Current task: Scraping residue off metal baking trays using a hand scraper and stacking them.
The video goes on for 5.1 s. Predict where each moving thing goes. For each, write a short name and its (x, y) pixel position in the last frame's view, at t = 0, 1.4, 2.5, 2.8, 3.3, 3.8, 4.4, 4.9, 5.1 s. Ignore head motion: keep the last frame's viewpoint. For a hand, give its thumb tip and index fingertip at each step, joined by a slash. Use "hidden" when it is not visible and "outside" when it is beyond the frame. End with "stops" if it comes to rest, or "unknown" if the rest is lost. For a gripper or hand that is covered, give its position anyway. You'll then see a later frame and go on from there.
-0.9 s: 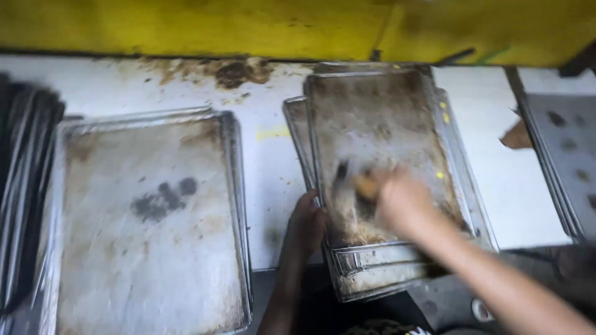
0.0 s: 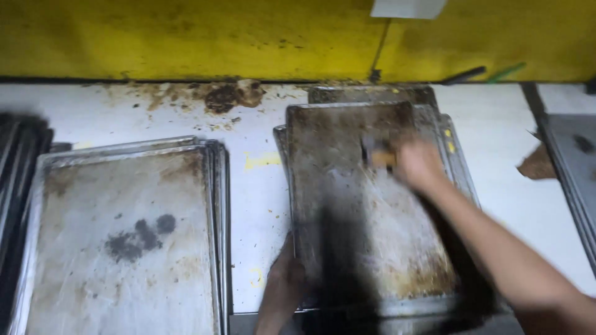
hand scraper with wooden handle: (384, 154) (426, 66) (373, 313) (354, 284) (348, 199) (332, 93) (436, 246) (429, 264) (395, 312)
brown-stained scratched baking tray: (365, 203) (321, 214) (121, 267) stops
baking tray with rows of burnt spots: hidden (403, 204) (403, 204) (392, 192) (390, 187) (391, 188) (384, 197) (362, 211) (362, 214)
left hand: (294, 269)/(291, 230) outside/(238, 320) (302, 274)/(295, 246) (310, 265)/(312, 239) (312, 267)/(310, 243) (311, 266)/(306, 244) (323, 259)/(319, 253) (296, 280)/(292, 278) (293, 278)/(291, 259)
right hand: (397, 165)/(393, 150) (418, 63)/(421, 61) (409, 334)/(378, 307) (368, 298)/(352, 259) (368, 211)/(350, 187) (347, 115)/(343, 106) (430, 269)/(430, 254) (440, 282)/(429, 276) (409, 315)/(397, 279)

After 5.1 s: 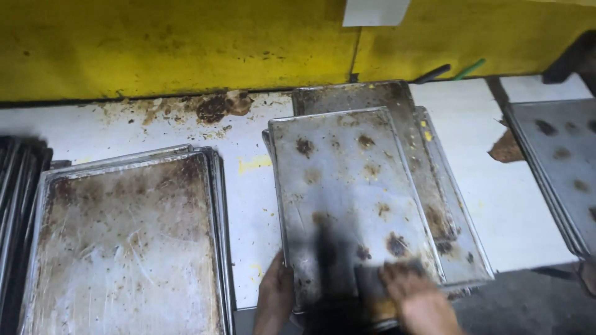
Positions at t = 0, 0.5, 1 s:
hand scraper with wooden handle: (384, 290) (377, 221) (326, 129)
right hand: (397, 291)/(383, 260) (388, 240)/(379, 232) (337, 141)/(322, 140)

